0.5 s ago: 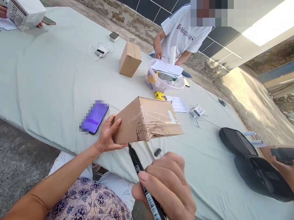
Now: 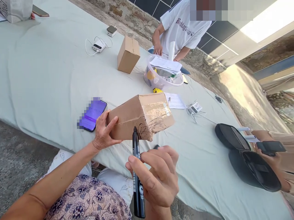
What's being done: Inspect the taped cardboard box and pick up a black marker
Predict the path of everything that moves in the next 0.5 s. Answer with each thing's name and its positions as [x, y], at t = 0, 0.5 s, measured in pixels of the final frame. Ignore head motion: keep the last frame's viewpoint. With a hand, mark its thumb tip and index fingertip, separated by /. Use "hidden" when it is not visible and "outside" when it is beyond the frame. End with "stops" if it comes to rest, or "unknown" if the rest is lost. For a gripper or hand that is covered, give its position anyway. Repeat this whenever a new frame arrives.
black marker: [137, 173] [182, 156]
left hand: [124, 137]/[118, 117] [124, 139]/[116, 111]
right hand: [134, 157]/[128, 160] [172, 150]/[177, 147]

